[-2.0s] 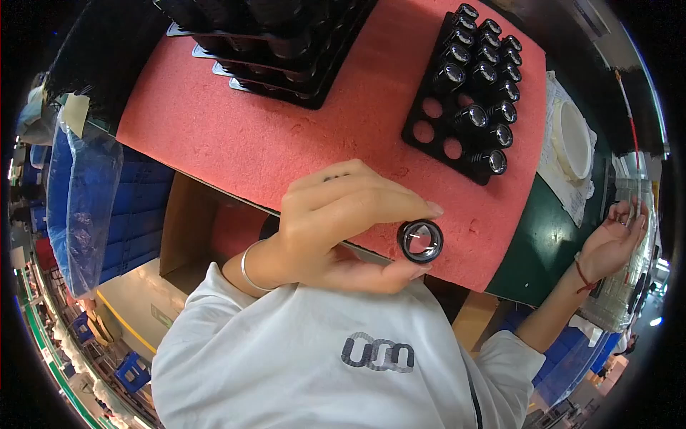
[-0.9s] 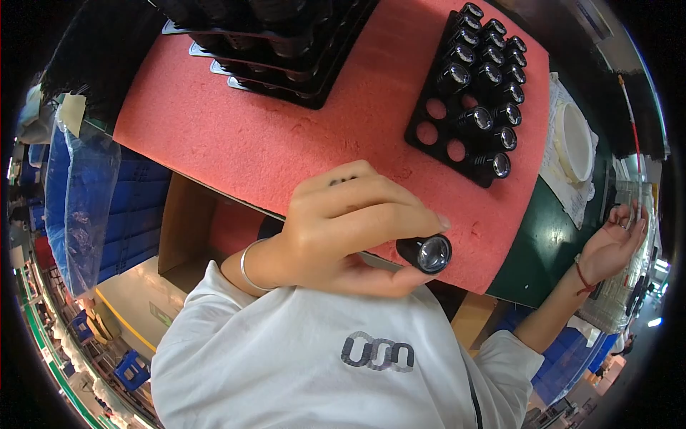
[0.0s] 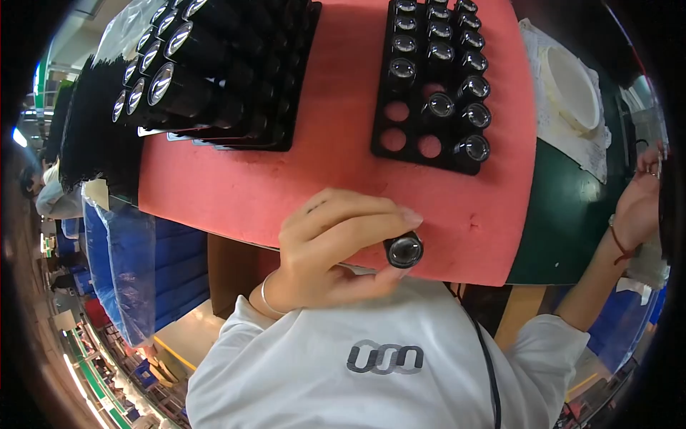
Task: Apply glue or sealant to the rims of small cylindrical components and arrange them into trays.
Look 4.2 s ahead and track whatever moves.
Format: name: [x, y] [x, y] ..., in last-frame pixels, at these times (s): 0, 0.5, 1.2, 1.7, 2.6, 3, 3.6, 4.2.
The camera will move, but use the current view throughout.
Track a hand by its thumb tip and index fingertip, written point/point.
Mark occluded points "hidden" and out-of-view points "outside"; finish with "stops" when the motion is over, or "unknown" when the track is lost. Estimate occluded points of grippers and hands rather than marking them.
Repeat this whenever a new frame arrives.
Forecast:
black cylindrical lens component: [404, 250] [405, 218] stops
black cylindrical lens component: [439, 56] [439, 56] [439, 53] [449, 53] [385, 194] [388, 187] [394, 191] [397, 195]
left hand: [399, 257]/[410, 218] [398, 237]/[403, 198] [444, 56]/[418, 26] [439, 68]/[422, 34] [365, 208]/[359, 163] [367, 212]/[361, 160] [369, 215]/[365, 165] [373, 218]/[369, 168]

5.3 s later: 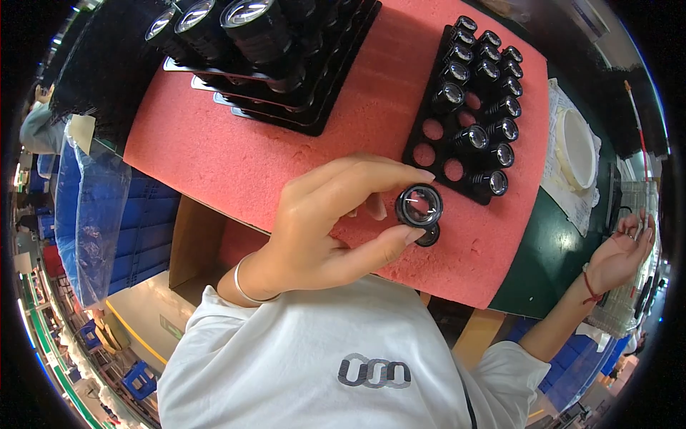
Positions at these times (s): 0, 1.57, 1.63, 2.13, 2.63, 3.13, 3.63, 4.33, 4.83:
black cylindrical lens component: [419, 205] [421, 211] [421, 211] [423, 216] [424, 218] [425, 221] stops
left hand: [406, 226]/[419, 176] [396, 221]/[428, 176] [396, 222]/[428, 176] [398, 223]/[429, 181] [396, 226]/[428, 184] [398, 228]/[429, 190] [398, 233]/[425, 196] stops

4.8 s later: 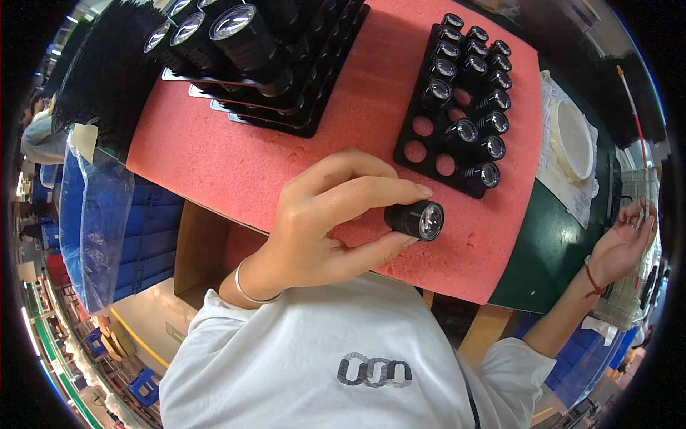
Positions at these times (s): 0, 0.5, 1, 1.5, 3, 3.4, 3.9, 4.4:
black cylindrical lens component: [416, 219] [415, 213] [409, 198] [401, 192] [400, 210] [400, 211] [401, 208] [400, 204]
left hand: [396, 232]/[416, 190] [395, 230]/[418, 180] [392, 221]/[408, 175] [383, 213]/[385, 169] [388, 217]/[392, 179] [389, 217]/[393, 180] [388, 220]/[391, 179] [385, 224]/[390, 181]

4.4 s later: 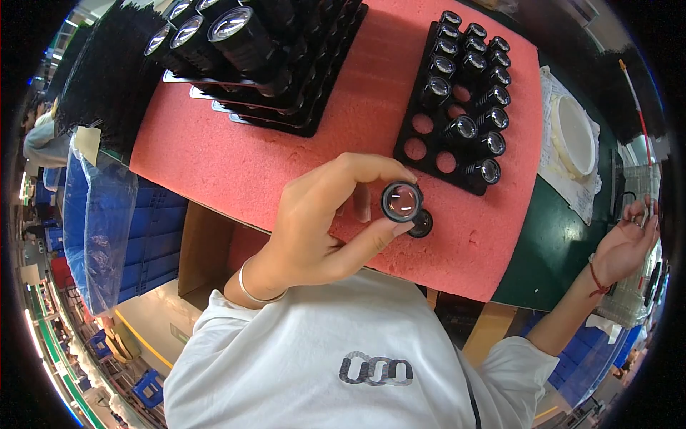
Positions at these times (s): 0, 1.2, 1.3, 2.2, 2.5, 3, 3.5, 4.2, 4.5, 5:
black cylindrical lens component: [421, 224] [406, 241] [389, 277] [339, 309] [335, 309] [336, 310] [336, 310] [344, 306] stops
black cylindrical lens component: [401, 201] [390, 166] stops
left hand: [386, 221]/[390, 178] [393, 242]/[396, 222] [376, 279]/[381, 252] [343, 309]/[323, 293] [342, 309]/[317, 294] [344, 310]/[319, 295] [345, 308]/[325, 294] [346, 312]/[332, 290] [347, 312]/[335, 291] [346, 308]/[337, 293]

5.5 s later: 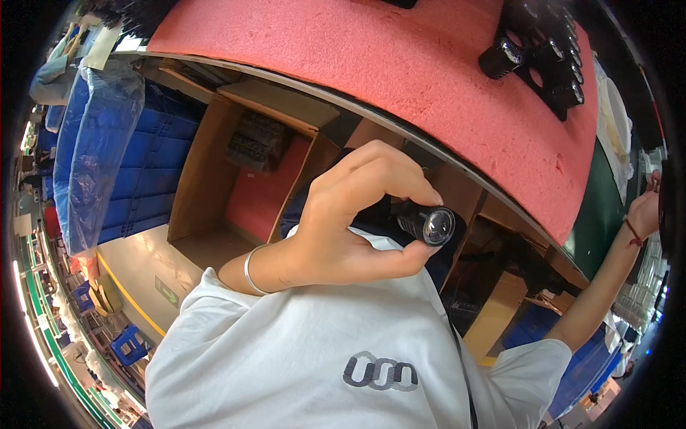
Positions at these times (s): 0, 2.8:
black cylindrical lens component: [429, 223] [439, 242]
left hand: [422, 232]/[425, 200] [426, 251]/[438, 219]

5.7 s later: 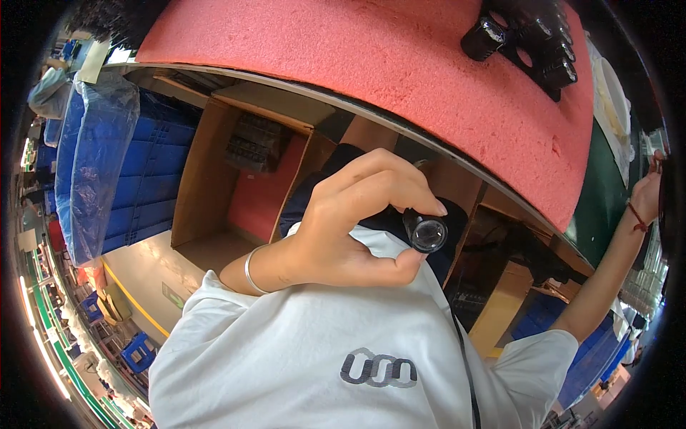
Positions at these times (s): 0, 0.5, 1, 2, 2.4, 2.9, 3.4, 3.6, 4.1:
black cylindrical lens component: [426, 231] [427, 229] [428, 229] [561, 196] [554, 184] [575, 185] [600, 181] [625, 57] [592, 7]
left hand: [414, 241]/[427, 207] [414, 239]/[429, 204] [418, 240]/[435, 206] [546, 187]/[571, 177] [538, 186]/[565, 170] [559, 191]/[584, 169] [588, 192]/[605, 160] [633, 85]/[618, 54] unknown

